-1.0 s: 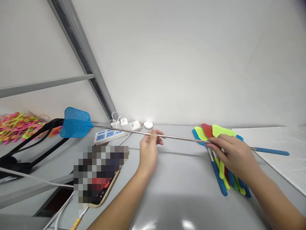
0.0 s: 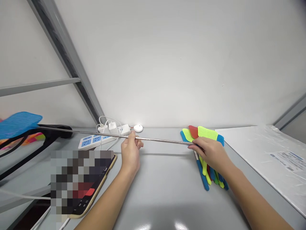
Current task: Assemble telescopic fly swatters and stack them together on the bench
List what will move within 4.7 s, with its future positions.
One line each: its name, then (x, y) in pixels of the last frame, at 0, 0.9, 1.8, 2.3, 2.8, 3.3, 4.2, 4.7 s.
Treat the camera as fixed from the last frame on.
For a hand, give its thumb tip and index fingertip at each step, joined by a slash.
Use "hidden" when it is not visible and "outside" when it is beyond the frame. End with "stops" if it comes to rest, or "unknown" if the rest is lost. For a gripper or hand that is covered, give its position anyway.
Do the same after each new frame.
blue telescopic fly swatter: (120, 136) (136, 139) (154, 144) (157, 142) (157, 144) (161, 149) (212, 144) (165, 149)
bunch of multicolored fly swatters: (206, 155) (206, 155) (206, 155) (206, 155) (206, 155) (206, 155) (210, 155) (171, 158)
left hand: (135, 131)/(133, 144) (123, 132)/(132, 142) (147, 139)/(157, 150) (135, 135)/(147, 137) (138, 138)/(147, 145) (153, 139)/(159, 152) (209, 165)/(207, 171) (191, 182)/(188, 164)
right hand: (191, 145)/(195, 149) (195, 145)/(199, 149) (192, 146)/(195, 148) (187, 150)/(189, 152) (188, 152)/(189, 153) (178, 159)/(180, 171) (210, 155)/(215, 158) (182, 166)/(174, 154)

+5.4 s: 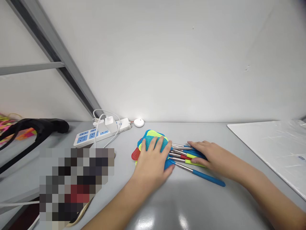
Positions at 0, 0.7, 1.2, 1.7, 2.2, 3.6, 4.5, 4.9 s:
blue telescopic fly swatter: (172, 146) (171, 144) (168, 141) (160, 139) (154, 139) (157, 135) (157, 138) (176, 158)
bunch of multicolored fly swatters: (172, 155) (167, 156) (165, 152) (159, 148) (156, 146) stops
left hand: (175, 164)/(172, 143) (189, 167)/(187, 146) (196, 159)/(182, 142) (183, 156)/(176, 137) (182, 155)/(176, 133) (185, 147)/(186, 151) (164, 135)/(165, 137) (188, 157)/(187, 156)
right hand: (191, 159)/(187, 144) (200, 170)/(186, 147) (196, 161)/(184, 140) (182, 153)/(179, 137) (179, 152)/(176, 134) (192, 147)/(188, 149) (191, 162)/(186, 162) (200, 156)/(200, 148)

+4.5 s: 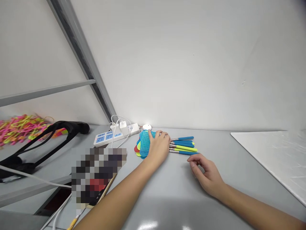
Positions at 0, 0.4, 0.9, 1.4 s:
blue telescopic fly swatter: (164, 141) (179, 157) (190, 154) (200, 160)
left hand: (169, 139)/(170, 141) (189, 157)/(189, 157) (168, 135)/(164, 130) (181, 148)/(177, 147)
right hand: (193, 163)/(189, 163) (201, 158)/(200, 150) (204, 158)/(202, 154) (199, 164)/(201, 168)

